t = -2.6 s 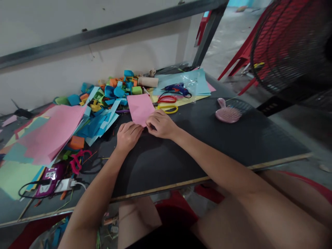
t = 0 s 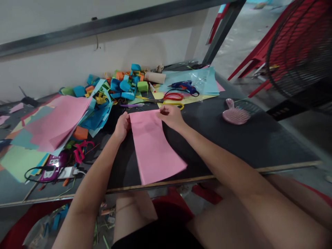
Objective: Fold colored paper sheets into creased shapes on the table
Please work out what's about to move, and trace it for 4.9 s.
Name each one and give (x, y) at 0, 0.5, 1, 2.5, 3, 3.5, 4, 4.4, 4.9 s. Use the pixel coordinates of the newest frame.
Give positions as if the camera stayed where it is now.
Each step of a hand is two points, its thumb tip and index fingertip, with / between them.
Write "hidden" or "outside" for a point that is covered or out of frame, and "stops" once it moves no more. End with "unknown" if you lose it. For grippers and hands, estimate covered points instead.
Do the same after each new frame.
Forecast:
long pink paper sheet: (153, 147) (148, 154) (153, 158) (149, 157) (149, 155) (149, 151) (160, 146) (157, 135) (137, 140)
left hand: (130, 113)/(138, 117) (137, 124)/(138, 123) (145, 124)/(146, 122) (144, 126)/(147, 125) (144, 125)/(146, 125) (143, 123)/(144, 123) (138, 116)/(137, 115) (140, 117)/(131, 108) (146, 121)/(147, 119)
right hand: (155, 114)/(160, 115) (153, 123)/(155, 122) (149, 124)/(150, 122) (154, 124)/(152, 114) (157, 121)/(155, 112) (160, 119)/(157, 112) (149, 118)/(151, 120) (160, 108)/(165, 113) (151, 118)/(146, 117)

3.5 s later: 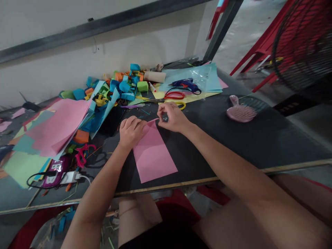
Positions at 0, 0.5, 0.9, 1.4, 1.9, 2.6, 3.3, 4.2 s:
long pink paper sheet: (152, 152) (162, 147) (159, 136) (139, 142) (139, 136) (143, 106) (142, 105) (138, 106)
left hand: (144, 124)/(145, 124) (139, 117)/(138, 116) (141, 118)/(131, 109) (147, 122)/(148, 119) (149, 126)/(151, 124) stops
right hand: (162, 119)/(159, 112) (150, 119)/(153, 120) (162, 107)/(166, 112) (152, 119)/(147, 118) (160, 113)/(158, 116) (160, 121)/(157, 122) (156, 125)/(157, 127) (157, 124)/(158, 125)

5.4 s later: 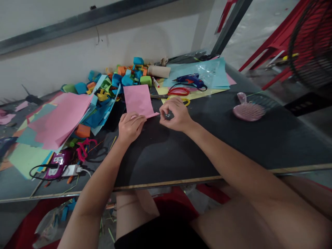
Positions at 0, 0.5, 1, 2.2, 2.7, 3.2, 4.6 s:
long pink paper sheet: (139, 102) (140, 102) (141, 102) (140, 100) (146, 99) (151, 113) (180, 128)
left hand: (145, 120)/(147, 119) (150, 122)/(152, 122) (149, 122)/(151, 121) (143, 119)/(145, 117) (153, 122)/(156, 115) (160, 131)/(161, 121) (154, 125)/(144, 111)
right hand: (163, 117)/(167, 116) (159, 121)/(162, 120) (161, 120)/(165, 119) (167, 112)/(169, 107) (159, 113)/(156, 107) (153, 118)/(152, 107) (157, 113)/(158, 108)

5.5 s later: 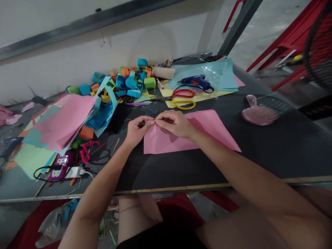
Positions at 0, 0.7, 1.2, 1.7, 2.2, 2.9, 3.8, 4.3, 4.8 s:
long pink paper sheet: (188, 136) (190, 136) (189, 135) (190, 136) (190, 132) (172, 135) (171, 136) (175, 138) (168, 112)
left hand: (156, 122)/(154, 121) (156, 121)/(154, 123) (153, 119)/(152, 121) (153, 119)/(150, 127) (147, 117)/(147, 123) (137, 116)/(138, 120) (133, 116)/(137, 120) (129, 115)/(131, 117) (134, 112)/(137, 122)
right hand: (156, 122)/(155, 125) (156, 120)/(156, 125) (159, 122)/(161, 126) (159, 121)/(160, 125) (161, 119)/(166, 123) (162, 119)/(173, 125) (162, 115)/(176, 123) (189, 128)/(185, 123) (193, 101)/(194, 99)

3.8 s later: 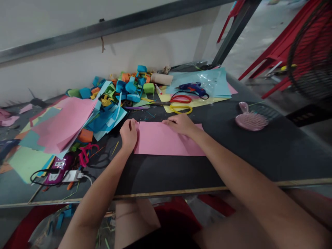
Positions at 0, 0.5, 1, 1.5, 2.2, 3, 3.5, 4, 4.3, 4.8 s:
long pink paper sheet: (169, 139) (173, 142) (167, 116) (175, 123) (171, 113) (155, 126) (162, 131) (180, 134) (177, 134) (178, 128)
left hand: (133, 119)/(137, 123) (128, 118)/(131, 120) (134, 116)/(136, 125) (138, 125)/(139, 112) (140, 120)/(140, 123) (150, 126)/(148, 128) (142, 123)/(142, 128) unknown
right hand: (161, 119)/(175, 126) (187, 132)/(183, 127) (190, 106)/(191, 104) (194, 108)/(191, 107) (213, 91)/(198, 103) (181, 128)/(163, 105) (186, 129)/(184, 124) (189, 123)/(187, 116) (163, 118)/(160, 104) (168, 112)/(166, 109)

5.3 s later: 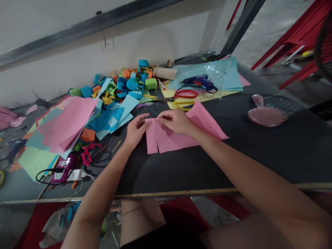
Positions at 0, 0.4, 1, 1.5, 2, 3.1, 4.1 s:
long pink paper sheet: (183, 136) (182, 137) (181, 139) (181, 135) (168, 130) (169, 127) (170, 123)
left hand: (152, 122)/(151, 117) (152, 124)/(153, 122) (153, 123)/(153, 124) (148, 120)/(148, 121) (132, 117)/(134, 117) (131, 115)/(133, 118) (130, 115)/(133, 120)
right hand: (155, 119)/(157, 123) (155, 123)/(153, 126) (154, 123)/(153, 127) (158, 123)/(160, 124) (184, 117)/(188, 118) (190, 111)/(193, 111) (198, 102)/(204, 111)

